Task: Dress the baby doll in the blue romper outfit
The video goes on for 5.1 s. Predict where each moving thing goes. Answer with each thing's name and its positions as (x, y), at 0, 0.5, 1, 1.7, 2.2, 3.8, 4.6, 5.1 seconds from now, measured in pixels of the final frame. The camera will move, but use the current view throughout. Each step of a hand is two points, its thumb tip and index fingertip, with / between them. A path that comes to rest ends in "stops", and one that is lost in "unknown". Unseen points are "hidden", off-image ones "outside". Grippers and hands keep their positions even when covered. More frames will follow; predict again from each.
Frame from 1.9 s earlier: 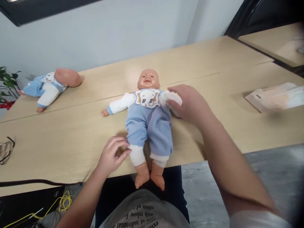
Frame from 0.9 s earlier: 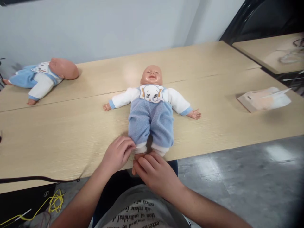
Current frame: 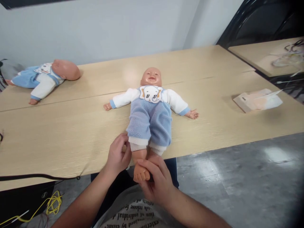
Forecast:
left hand: (129, 142)/(131, 145) (126, 151)/(127, 148) (125, 145)/(128, 146) (148, 162)/(153, 160) (150, 167)/(151, 161) (156, 173)/(159, 165) (142, 101)/(141, 91) (138, 92)/(140, 89)
right hand: (140, 174)/(138, 160) (138, 174)/(134, 162) (133, 159)/(130, 152) (160, 145)/(158, 144) (162, 153)/(161, 152) (169, 177)/(160, 166) (140, 124)/(137, 107) (154, 97)/(155, 88)

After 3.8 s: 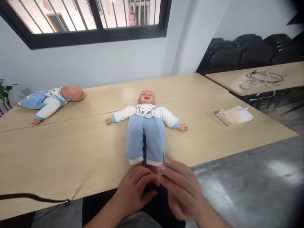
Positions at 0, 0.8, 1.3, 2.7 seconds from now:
baby doll: (146, 125) (144, 125) (146, 126) (151, 118)
left hand: (153, 189)/(156, 179) (139, 119)/(138, 111) (135, 111)/(136, 109) (139, 146)/(143, 129)
right hand: (165, 188)/(155, 176) (138, 139)/(135, 124) (149, 115)/(149, 108) (143, 146)/(139, 129)

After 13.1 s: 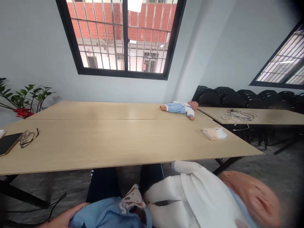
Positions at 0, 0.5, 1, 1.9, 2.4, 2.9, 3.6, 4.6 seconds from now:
baby doll: hidden (193, 179) (142, 137) (140, 125) (140, 118) stops
blue romper with elephant bib: (112, 213) (115, 210) (118, 201) (126, 165) (132, 143) (143, 100) (139, 143) (141, 142)
left hand: outside/(92, 208) (124, 176)/(135, 171) (120, 164)/(144, 169) unknown

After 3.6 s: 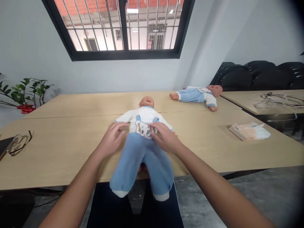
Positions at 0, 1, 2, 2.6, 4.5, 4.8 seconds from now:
blue romper with elephant bib: (143, 155) (147, 151) (148, 150) (152, 145) (149, 170) (147, 171)
left hand: (125, 131)/(128, 127) (145, 127)/(144, 126) (142, 122)/(143, 120) (146, 135)/(146, 132) (139, 176)/(151, 170) (131, 179)/(135, 176)
right hand: (152, 133)/(147, 126) (160, 111)/(162, 111) (152, 139)/(146, 135) (144, 130)/(143, 127) unknown

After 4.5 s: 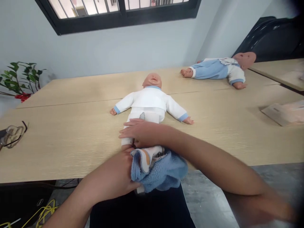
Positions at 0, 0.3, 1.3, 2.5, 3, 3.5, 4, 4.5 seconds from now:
baby doll: hidden (150, 107) (155, 105) (156, 103) (154, 106) (153, 100) (151, 102) (153, 107)
blue romper with elephant bib: (159, 169) (156, 168) (138, 160) (139, 152) (132, 155) (145, 139) (152, 118) (152, 126)
left hand: (147, 177)/(162, 170) (137, 177)/(141, 173) (115, 152)/(107, 142) unknown

